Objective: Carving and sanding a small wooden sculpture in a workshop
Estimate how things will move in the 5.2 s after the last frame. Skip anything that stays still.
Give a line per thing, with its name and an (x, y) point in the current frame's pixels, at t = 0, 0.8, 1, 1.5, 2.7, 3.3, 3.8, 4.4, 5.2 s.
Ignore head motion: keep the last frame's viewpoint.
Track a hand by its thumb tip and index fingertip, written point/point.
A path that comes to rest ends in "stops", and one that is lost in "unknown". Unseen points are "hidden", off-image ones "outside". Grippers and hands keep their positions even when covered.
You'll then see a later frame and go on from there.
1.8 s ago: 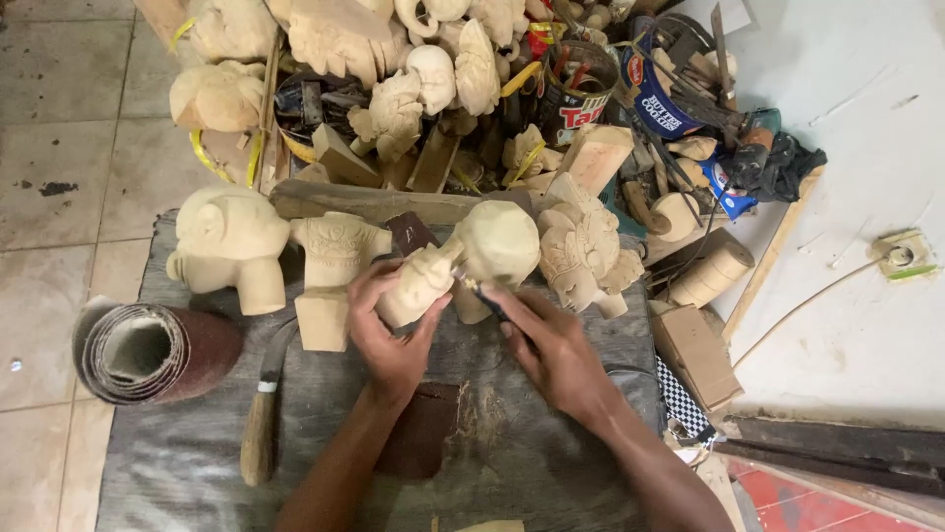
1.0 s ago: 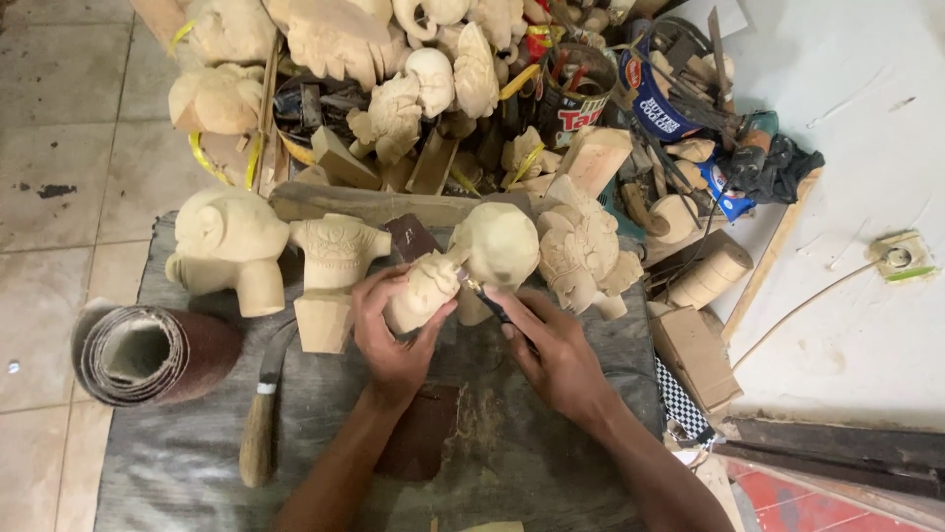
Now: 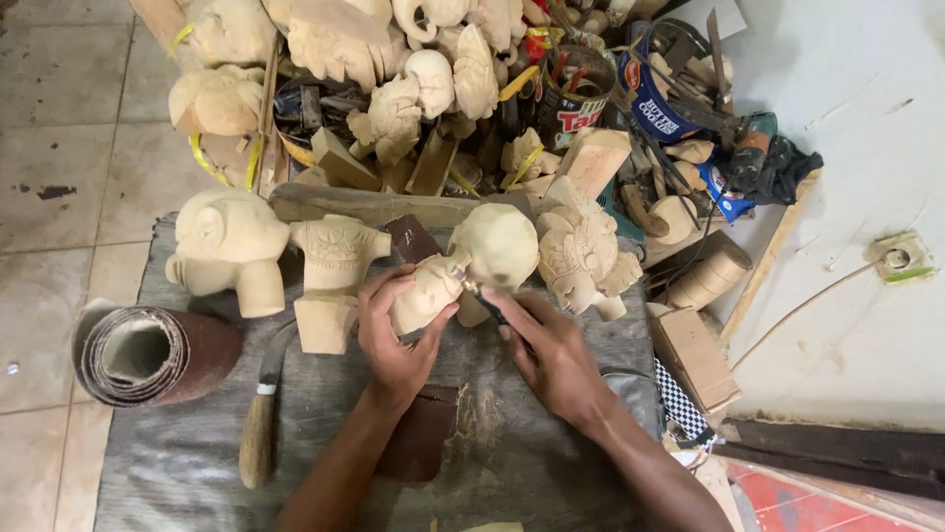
small dark-handled tool with metal tip: (486, 303) (489, 304) (487, 306) (479, 309) (466, 309) (484, 308) (464, 314) (473, 305) (470, 305)
left hand: (456, 303)/(408, 281) (454, 304)/(407, 279) (452, 301)/(400, 274) (444, 297)/(388, 272) (444, 296)/(409, 283) (440, 294)/(402, 280) (449, 297)/(399, 277) (449, 294)/(415, 277) (445, 299)/(422, 277)
right hand: (508, 333)/(490, 295) (504, 330)/(490, 288) (508, 334)/(490, 290) (497, 342)/(476, 306) (500, 350)/(478, 314) (505, 339)/(485, 299) (503, 342)/(477, 311) stops

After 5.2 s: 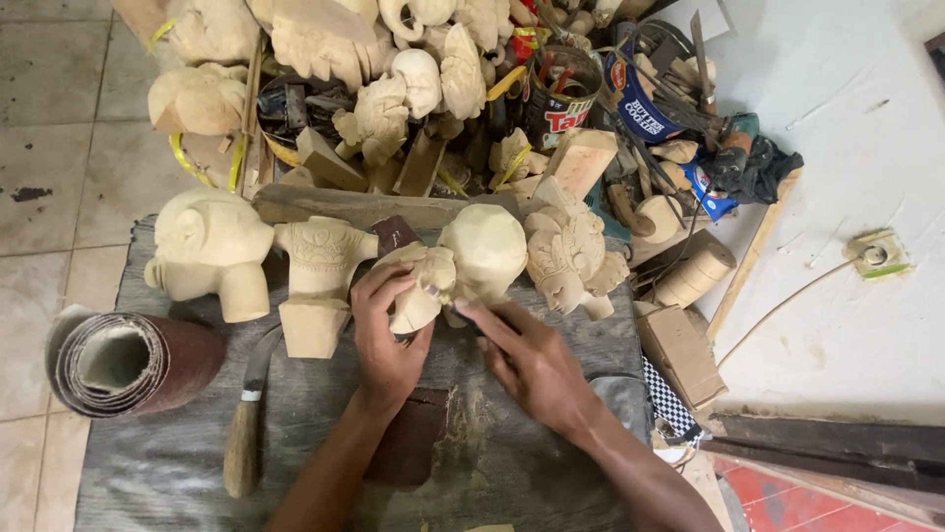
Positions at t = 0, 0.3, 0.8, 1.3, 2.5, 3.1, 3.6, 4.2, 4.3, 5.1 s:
small dark-handled tool with metal tip: (458, 307) (457, 309) (456, 307) (453, 306) (456, 304) (446, 320) (442, 327) (450, 314) (446, 314) (460, 313)
left hand: (433, 301)/(409, 279) (424, 307)/(413, 285) (431, 300)/(412, 281) (434, 298)/(407, 275) (423, 305)/(417, 269) (423, 308)/(427, 272) (418, 305)/(411, 268) (426, 297)/(399, 266) stops

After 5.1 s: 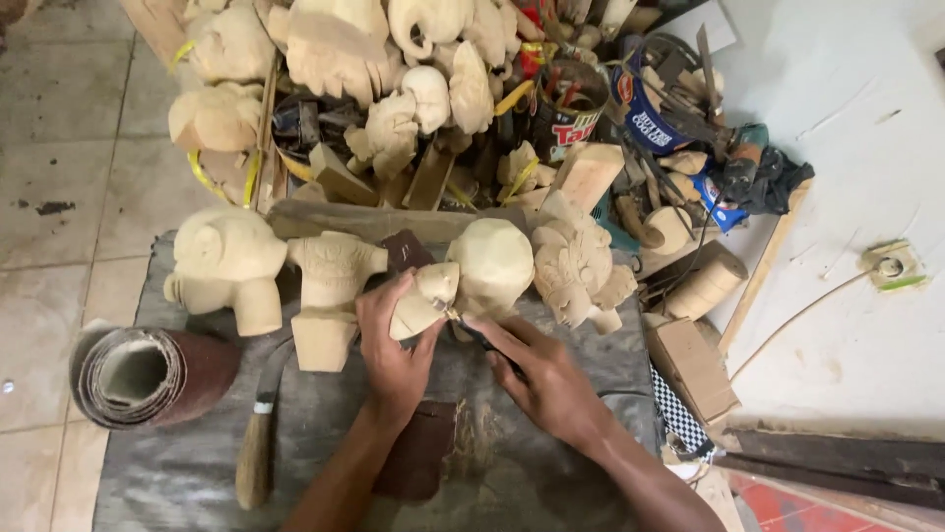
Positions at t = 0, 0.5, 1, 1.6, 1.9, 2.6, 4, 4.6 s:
small dark-handled tool with metal tip: (468, 328) (477, 318) (481, 307) (474, 325) (473, 310) (472, 332) stops
left hand: (448, 309)/(409, 275) (448, 307)/(422, 283) (438, 306)/(426, 289) (445, 313)/(404, 287) (453, 314)/(404, 286) (448, 322)/(406, 296) (421, 319)/(374, 308) (424, 318)/(386, 289)

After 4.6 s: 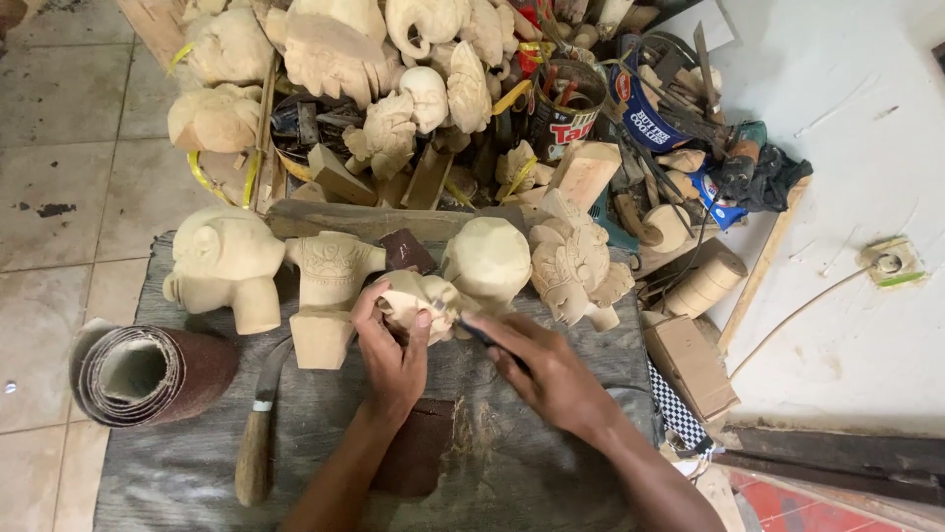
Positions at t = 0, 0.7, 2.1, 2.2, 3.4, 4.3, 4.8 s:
small carved wooden head: (419, 304) (432, 320) (430, 353) (446, 361) (426, 348) (422, 340) (415, 341)
small dark-handled tool with metal tip: (472, 330) (486, 310) (490, 348) (491, 351) (468, 348) (467, 361) (462, 362)
left hand: (421, 315)/(383, 286) (461, 331)/(411, 286) (462, 368)/(434, 308) (470, 390)/(440, 313) (454, 383)/(425, 307) (448, 371)/(424, 303) (441, 368)/(415, 300)
right hand: (488, 351)/(469, 312) (500, 342)/(483, 297) (509, 369)/(489, 339) (508, 366)/(487, 337) (493, 376)/(468, 344) (490, 389)/(471, 345) (482, 385)/(465, 347)

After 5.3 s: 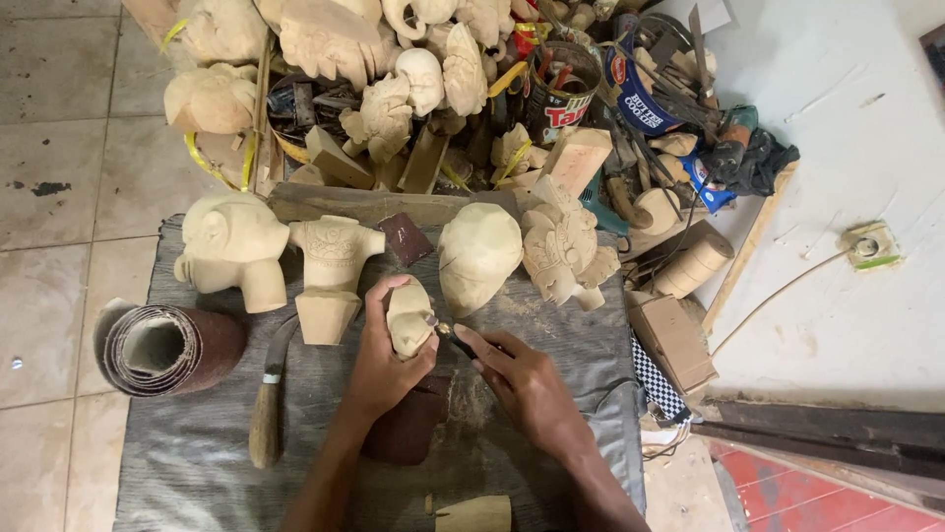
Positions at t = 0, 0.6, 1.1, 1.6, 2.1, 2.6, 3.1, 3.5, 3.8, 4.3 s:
small carved wooden head: (409, 318) (415, 324) (421, 323) (413, 306) (427, 310) stops
small dark-handled tool with metal tip: (458, 341) (458, 336) (462, 310) (459, 294) (462, 303) (467, 294) (461, 303) (460, 310) (468, 297) (463, 310)
left hand: (435, 341)/(411, 281) (441, 348)/(419, 286) (442, 360)/(414, 286) (433, 345)/(409, 269) (443, 351)/(419, 268) (443, 351)/(425, 273) stops
right hand: (485, 367)/(461, 327) (476, 359)/(461, 320) (508, 325)/(470, 301) (498, 314)/(476, 299) (489, 324)/(467, 305) (499, 321)/(476, 301) (499, 325)/(474, 307) (489, 325)/(464, 302) (497, 320)/(474, 304) (491, 328)/(470, 308)

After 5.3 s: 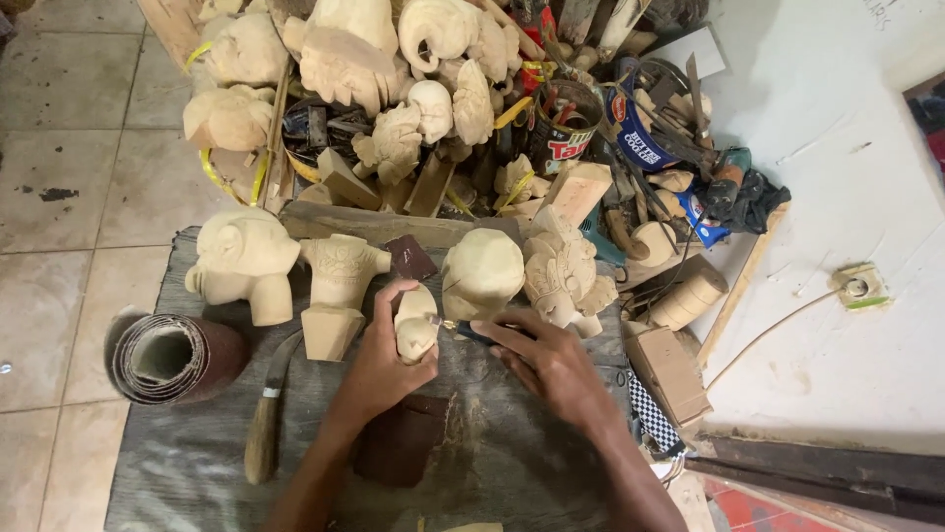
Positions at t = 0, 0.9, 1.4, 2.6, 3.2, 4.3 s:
left hand: (431, 363)/(412, 286) (439, 376)/(424, 290) (436, 372)/(418, 290) (439, 340)/(418, 287) (436, 335)/(417, 285) (449, 335)/(426, 296)
right hand: (494, 351)/(474, 331) (488, 354)/(469, 333) (496, 347)/(476, 323) (483, 351)/(465, 309) (486, 360)/(466, 316) (493, 354)/(474, 311)

